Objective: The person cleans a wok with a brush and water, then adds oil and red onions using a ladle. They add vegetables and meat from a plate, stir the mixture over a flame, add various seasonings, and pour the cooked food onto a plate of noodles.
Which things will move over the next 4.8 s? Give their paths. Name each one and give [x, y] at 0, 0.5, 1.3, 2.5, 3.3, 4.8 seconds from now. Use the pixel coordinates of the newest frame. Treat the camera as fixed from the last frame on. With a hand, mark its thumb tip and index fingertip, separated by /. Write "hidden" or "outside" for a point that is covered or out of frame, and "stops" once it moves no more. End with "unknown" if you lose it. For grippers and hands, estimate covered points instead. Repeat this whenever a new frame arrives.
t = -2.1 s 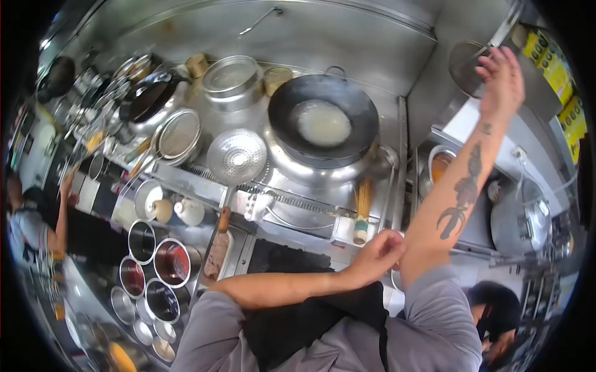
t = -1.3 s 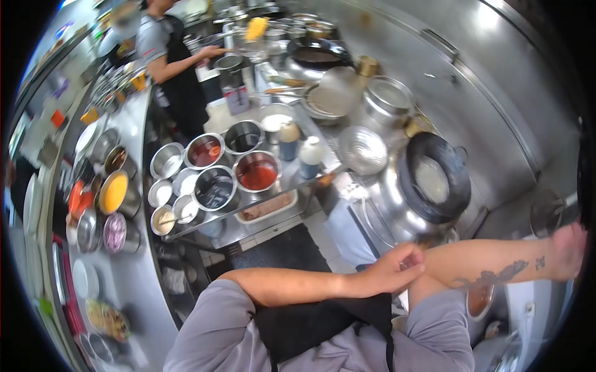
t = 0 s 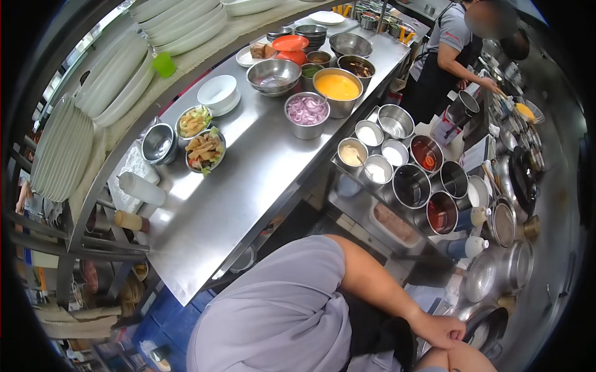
long steel ladle with wooden handle: hidden hidden hidden outside [537, 286] hidden
white cloth: [460, 295] [460, 295] [460, 295] [460, 295] [465, 291] [448, 293]
left hand: [452, 342]/[457, 336] [445, 340]/[449, 334] [201, 165]/[201, 167] [428, 303]/[431, 300] [470, 291]/[474, 287] [449, 301]/[462, 295]
right hand: [570, 240]/[571, 232] [555, 263]/[557, 258] [472, 322]/[479, 318] outside [518, 296]/[517, 298] outside

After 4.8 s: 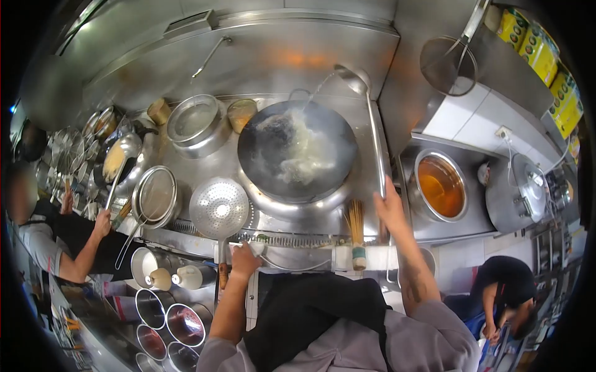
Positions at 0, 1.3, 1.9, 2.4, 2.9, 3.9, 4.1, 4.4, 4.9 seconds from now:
bamboo wok brush: [356, 234] [365, 159] [269, 163] [277, 128] [271, 172] [307, 153] [327, 156] [315, 142] [299, 171]
long steel ladle with wooden handle: [374, 141] [296, 210] stops
white cloth: [251, 248] [227, 271] [214, 297] [205, 298] [202, 303] [205, 290] [206, 291] [204, 299] [202, 295]
left hand: [257, 258]/[244, 241] [233, 269]/[228, 257] [221, 295]/[212, 284] [212, 295]/[205, 285] [208, 303]/[201, 290] [209, 289]/[205, 277] [212, 288]/[205, 277] [213, 297]/[203, 287] [213, 293]/[203, 282]
right hand: [377, 193]/[386, 175] [377, 192]/[381, 178] [282, 172]/[286, 166] [279, 142]/[286, 135] [287, 182]/[284, 171] [318, 162]/[321, 158] [343, 163]/[342, 155] [329, 154]/[328, 142] [310, 178]/[309, 169]

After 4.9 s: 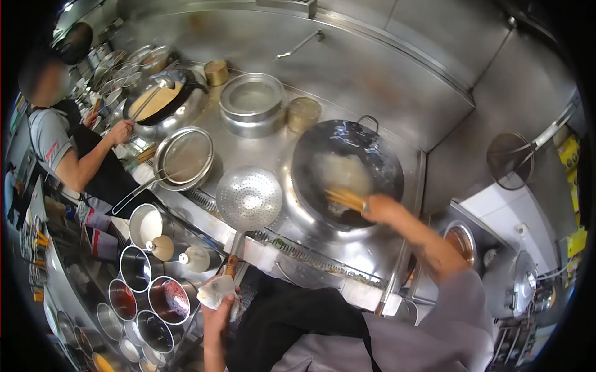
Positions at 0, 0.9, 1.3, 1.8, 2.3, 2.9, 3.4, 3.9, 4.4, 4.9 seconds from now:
bamboo wok brush: [350, 200] [349, 146] [365, 183] [367, 166] [325, 186] [379, 179] [350, 150] [376, 185] [345, 147] [393, 221]
white cloth: [216, 292] [219, 290] [233, 280] [247, 289] [233, 298] [243, 290] [219, 300] [238, 290] [245, 297] [316, 249]
left hand: [234, 296]/[221, 279] [235, 293]/[222, 276] [248, 285]/[237, 264] [263, 297]/[253, 274] [249, 303]/[239, 282] [256, 295]/[250, 276] [230, 303]/[226, 286] [251, 294]/[248, 278] [242, 294]/[253, 284] [305, 224]/[325, 235]
right hand: [360, 212]/[361, 202] [353, 165]/[354, 161] [376, 195]/[379, 192] [373, 186]/[377, 179] [337, 205]/[339, 198] [388, 194]/[390, 185] [352, 168]/[354, 160] [383, 202]/[386, 197] [347, 165]/[349, 162] [407, 234]/[403, 228]

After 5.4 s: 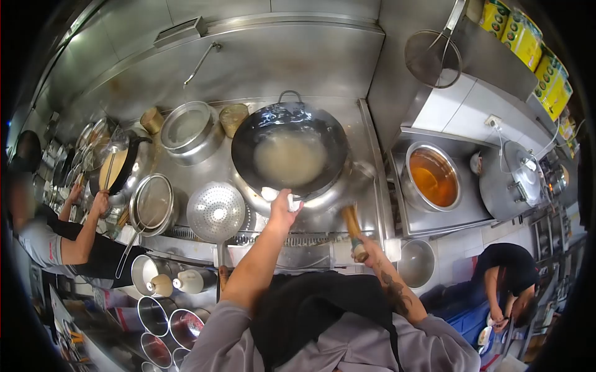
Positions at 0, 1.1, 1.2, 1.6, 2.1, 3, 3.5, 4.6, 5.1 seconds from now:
black wok: [290, 152] [287, 168] [289, 167] [293, 160] [302, 152] [282, 166] [289, 149] stops
bamboo wok brush: [354, 232] [349, 179] [335, 177] [295, 178] [309, 134] [379, 185] [357, 223] stops
long steel ladle with wooden handle: [380, 214] [380, 214] [380, 214] [380, 214] [380, 214] [380, 214] [380, 216] [438, 204] [440, 207]
white cloth: [279, 197] [246, 216] [246, 213] [249, 201] [262, 180] [239, 224] [275, 198] [243, 252] [251, 248]
left hand: [289, 189]/[289, 189] [267, 218]/[265, 213] [269, 215]/[266, 212] [272, 201]/[268, 200] [289, 189]/[275, 180] [246, 210]/[245, 209] [284, 192]/[283, 194] [248, 257]/[236, 245] [252, 256]/[236, 239]
right hand: [357, 234]/[352, 240] [361, 201]/[355, 195] [351, 202]/[344, 197] [307, 197]/[307, 195] [316, 144]/[314, 148] [383, 213]/[390, 202] [375, 245]/[383, 238] [433, 248]/[433, 242] [435, 245]/[434, 243]

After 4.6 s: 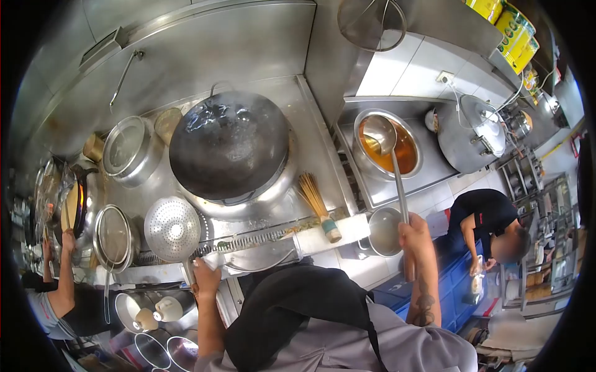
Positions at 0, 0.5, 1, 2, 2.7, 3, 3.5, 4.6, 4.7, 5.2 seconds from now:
long steel ladle with wooden handle: [398, 181] [397, 189] [406, 186] [223, 225] [239, 368] outside hidden outside [319, 348] [346, 287]
handful of sliced red onion: hidden hidden hidden hidden hidden hidden hidden outside hidden [164, 371]
left hand: [215, 269]/[200, 259] [218, 267]/[198, 253] [214, 264]/[195, 244] [252, 239]/[244, 226] outside outside outside outside unknown
right hand: [402, 224]/[400, 217] [403, 220]/[402, 218] [414, 216]/[410, 211] [319, 192]/[314, 172] [288, 239]/[290, 252] [264, 357]/[265, 369] outside [324, 261]/[317, 250] [330, 227]/[326, 222] [322, 209]/[322, 207]

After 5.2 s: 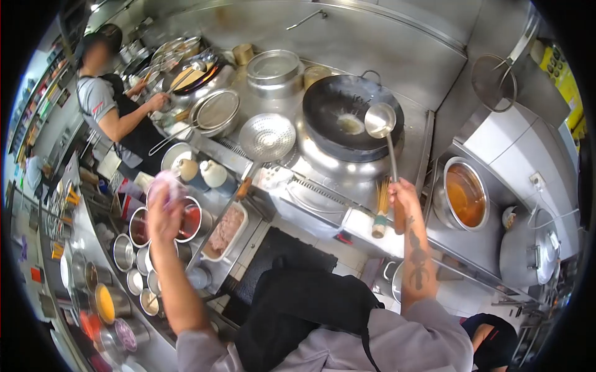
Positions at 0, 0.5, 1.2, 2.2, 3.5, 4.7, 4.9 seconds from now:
long steel ladle with wooden handle: [391, 160] [393, 152] [372, 143] [368, 136] [374, 138] [358, 135] [377, 129]
steel bowl of vegetables and meat: outside outside outside outside outside outside [148, 342]
handful of sliced red onion: [166, 189] [344, 114] [348, 119] [348, 119] [348, 119] hidden hidden
left hand: [163, 188]/[166, 180] [344, 101]/[343, 96] [341, 89]/[343, 84] [251, 266]/[250, 267] [249, 282]/[249, 281] outside [157, 363]/[155, 361]
right hand: [391, 185]/[392, 183] [385, 184]/[386, 176] [371, 172]/[379, 164] [381, 162]/[383, 154] [387, 164]/[384, 154] [354, 144]/[354, 143] [387, 150]/[385, 147]

